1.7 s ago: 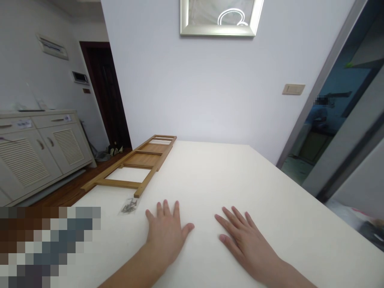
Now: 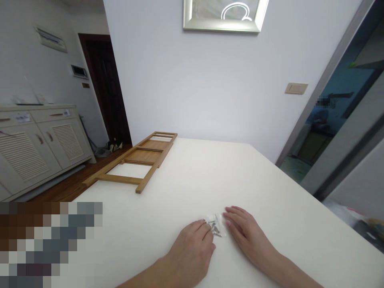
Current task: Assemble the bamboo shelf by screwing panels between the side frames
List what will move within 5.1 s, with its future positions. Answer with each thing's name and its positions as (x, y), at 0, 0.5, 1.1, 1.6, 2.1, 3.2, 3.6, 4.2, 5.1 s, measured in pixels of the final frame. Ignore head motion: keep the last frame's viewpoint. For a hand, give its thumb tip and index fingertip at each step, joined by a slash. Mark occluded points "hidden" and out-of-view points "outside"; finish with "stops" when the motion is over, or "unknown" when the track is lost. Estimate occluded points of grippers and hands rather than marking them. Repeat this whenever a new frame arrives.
small clear plastic bag: (216, 226) (217, 228) (214, 232) (209, 232) (207, 233) (198, 230) (198, 230) (206, 238) (219, 242)
bunch of metal screws: (214, 228) (212, 230) (209, 236) (205, 235) (201, 233) (195, 230) (195, 230) (205, 241) hidden
left hand: (212, 242)/(216, 240) (208, 232)/(212, 213) (199, 225)/(203, 210) (199, 220)/(201, 209) (194, 216)/(201, 213) (184, 219)/(186, 205) (185, 221)/(184, 205) (193, 234)/(200, 229) (220, 239)/(218, 240)
right hand: (226, 222)/(221, 216) (222, 218)/(221, 229) (222, 223)/(224, 215) (220, 227)/(222, 218) (218, 230)/(219, 226) (219, 234)/(221, 212) (219, 236)/(220, 214) (221, 234)/(217, 233) (225, 246)/(223, 246)

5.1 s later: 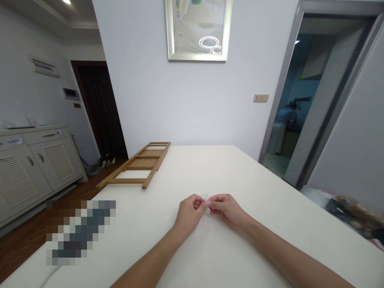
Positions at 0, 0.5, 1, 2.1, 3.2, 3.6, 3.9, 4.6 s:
bunch of metal screws: hidden hidden (205, 206) (202, 205) (197, 204) (200, 206) (203, 208) (202, 210)
left hand: (206, 202)/(205, 204) (203, 203)/(205, 209) (199, 205)/(200, 210) (204, 205)/(199, 203) (198, 204)/(196, 201) (200, 203)/(199, 203) (202, 204)/(198, 205) (198, 202)/(198, 207)
right hand: (208, 202)/(208, 205) (204, 209)/(204, 210) (209, 200)/(211, 203) (207, 201)/(206, 203) (223, 206)/(221, 207) (217, 194)/(214, 198) (215, 193)/(206, 202) (213, 195)/(206, 204)

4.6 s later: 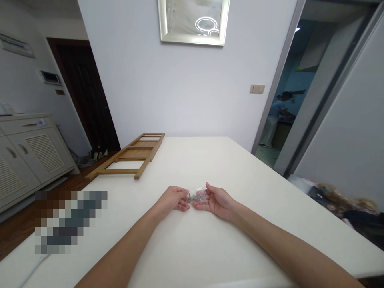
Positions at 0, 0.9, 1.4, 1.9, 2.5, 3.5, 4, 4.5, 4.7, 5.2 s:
small clear plastic bag: (198, 196) (200, 195) (198, 197) (206, 198) (199, 196) (197, 197) (198, 196) (198, 194) stops
bunch of metal screws: (195, 198) (197, 197) (196, 199) (196, 198) (197, 198) (197, 198) (198, 199) (198, 199) (199, 199) (204, 199)

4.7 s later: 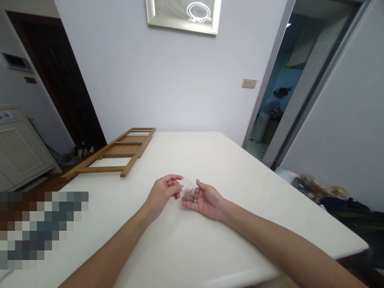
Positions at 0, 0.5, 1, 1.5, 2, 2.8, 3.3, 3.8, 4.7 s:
small clear plastic bag: (188, 189) (189, 188) (192, 188) (187, 187) (190, 186) (185, 186) (188, 202) (195, 198) (183, 206)
bunch of metal screws: (190, 195) (195, 195) (195, 201) (195, 199) (195, 200) (196, 202) (212, 185) (211, 190) (191, 192)
left hand: (183, 185)/(183, 179) (182, 185)/(181, 180) (184, 188)/(185, 182) (178, 184)/(180, 179) (183, 185)/(182, 180) (177, 183)/(178, 178) (176, 199)/(174, 201) (197, 218)/(196, 197) (180, 208)/(182, 203)
right hand: (197, 180)/(189, 190) (197, 181)/(190, 187) (194, 186)/(187, 191) (191, 192)/(187, 194) unknown

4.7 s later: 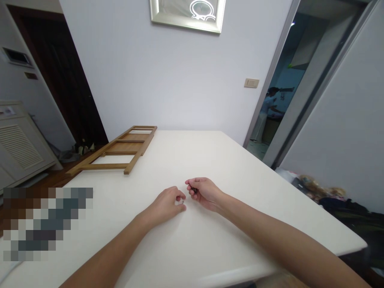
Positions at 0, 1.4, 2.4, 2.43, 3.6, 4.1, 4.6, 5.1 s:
bunch of metal screws: (194, 190) (191, 201) (189, 204) stops
metal hex key: (209, 194) (209, 194) (209, 194) (208, 193) (201, 200) (199, 201) stops
left hand: (183, 205)/(186, 200) (184, 202)/(186, 199) (184, 205)/(185, 200) (184, 205)/(185, 200) (182, 209)/(184, 203) (181, 208)/(181, 202) (147, 172)/(140, 168) (130, 169)/(127, 170)
right hand: (188, 183)/(187, 184) (202, 205)/(195, 207) (211, 187)/(208, 188) (212, 187)/(210, 188) (206, 197)/(203, 197) (204, 200)/(199, 196) (203, 198)/(198, 192) (205, 194)/(201, 193)

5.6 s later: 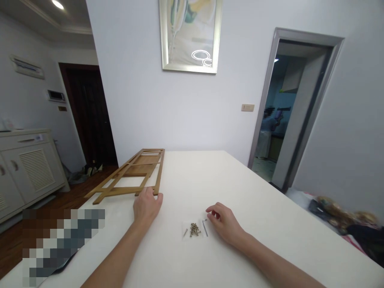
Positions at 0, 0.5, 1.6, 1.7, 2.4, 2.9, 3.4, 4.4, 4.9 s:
bamboo ladder-like side frame: (139, 166) (151, 167) (185, 168) (184, 168) (184, 170) (182, 171) stops
bamboo ladder-like side frame: (128, 171) (128, 171) (128, 171) (128, 171) (128, 171) (128, 171) (128, 171) (131, 164) (134, 164)
left hand: (157, 192)/(155, 195) (175, 200)/(173, 202) (166, 190)/(163, 190) (165, 191)/(163, 190) (161, 196)/(158, 194) (163, 201)/(161, 200) (159, 201)/(158, 201) (143, 191)/(143, 190) (155, 189)/(153, 189)
right hand: (210, 213)/(206, 213) (176, 189)/(175, 195) (205, 186)/(206, 191) (204, 187)/(204, 192) (208, 196)/(206, 192) (204, 197)/(201, 198) (206, 195)/(203, 195) (209, 195)/(204, 195) (209, 193)/(205, 194)

